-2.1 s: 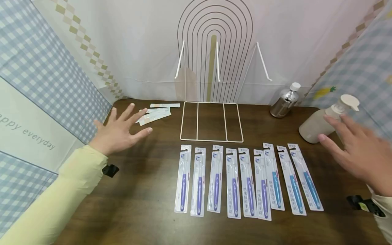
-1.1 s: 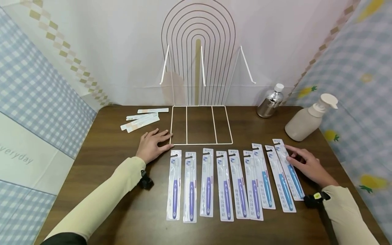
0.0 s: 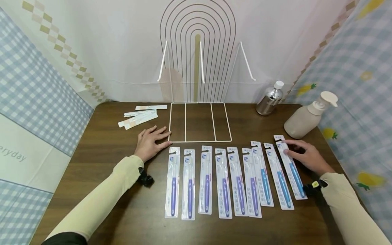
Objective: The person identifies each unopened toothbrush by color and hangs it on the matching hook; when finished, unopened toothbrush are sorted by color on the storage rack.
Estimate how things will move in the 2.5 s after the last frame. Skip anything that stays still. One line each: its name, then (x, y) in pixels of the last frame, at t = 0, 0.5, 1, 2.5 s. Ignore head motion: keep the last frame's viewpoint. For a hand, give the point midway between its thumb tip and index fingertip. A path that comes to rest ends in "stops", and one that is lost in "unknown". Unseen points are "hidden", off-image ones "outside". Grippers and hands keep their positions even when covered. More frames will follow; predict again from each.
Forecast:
packaged blue toothbrush: (291, 167) (283, 143) (256, 114) (237, 73)
right hand: (285, 146) (283, 125) (260, 99) (240, 59)

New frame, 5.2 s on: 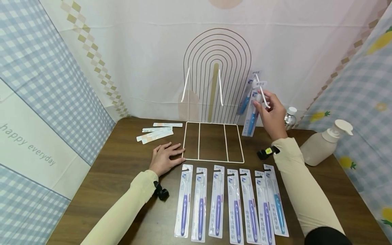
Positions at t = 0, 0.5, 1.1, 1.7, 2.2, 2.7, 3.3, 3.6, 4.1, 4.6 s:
packaged blue toothbrush: (254, 110) (251, 98) (249, 95) (249, 95) (249, 95) (249, 95) (249, 95) (249, 95) hidden hidden
packaged blue toothbrush: (276, 200) (276, 200) (276, 200) (277, 199) (279, 195) (272, 146) (259, 124) (255, 112) (251, 101) (252, 100)
right hand: (257, 96) (254, 85) (263, 110) (273, 175) (275, 169) (276, 131) (262, 109) (259, 97) (255, 87) (255, 88)

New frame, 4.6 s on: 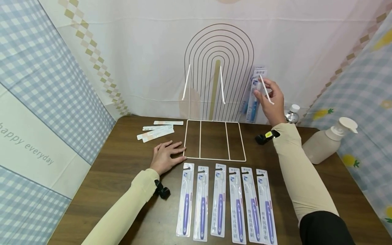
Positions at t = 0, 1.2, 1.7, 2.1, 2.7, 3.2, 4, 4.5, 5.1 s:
packaged purple toothbrush: (266, 207) (266, 207) (267, 206) (271, 206) (265, 187) (232, 138) (219, 113) (218, 94) (218, 90)
right hand: (258, 85) (261, 161) (261, 177) (265, 180) (261, 165) (232, 125) (221, 101) (220, 82) (223, 84)

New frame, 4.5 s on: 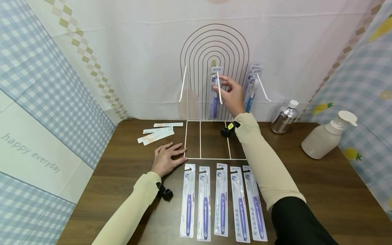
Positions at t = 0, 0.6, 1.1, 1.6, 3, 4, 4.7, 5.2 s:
packaged purple toothbrush: (255, 203) (255, 203) (255, 203) (254, 201) (223, 140) (211, 103) (212, 94) (206, 88)
right hand: (216, 81) (220, 83) (244, 133) (249, 175) (225, 126) (215, 91) (215, 82) (225, 105)

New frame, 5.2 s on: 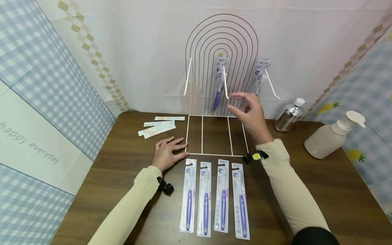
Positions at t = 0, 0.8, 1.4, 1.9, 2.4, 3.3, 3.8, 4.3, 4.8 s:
packaged purple toothbrush: (241, 201) (240, 200) (245, 173) (232, 133) (222, 116) (221, 93) (220, 90) stops
right hand: (231, 101) (239, 176) (244, 154) (236, 119) (225, 104) (223, 81) (230, 105) (226, 164) (226, 172)

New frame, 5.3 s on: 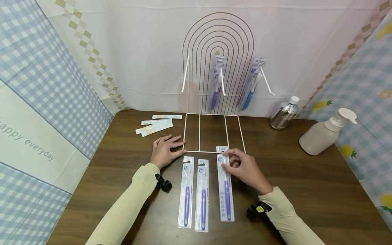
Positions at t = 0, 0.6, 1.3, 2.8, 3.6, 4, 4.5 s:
packaged purple toothbrush: (225, 184) (227, 126) (216, 103) (216, 90) stops
packaged purple toothbrush: (202, 195) (202, 195) (202, 195) (202, 195) (204, 193) (213, 167) (223, 133)
right hand: (224, 161) (229, 112) (221, 92) (206, 155) (206, 169) (214, 147) (224, 113)

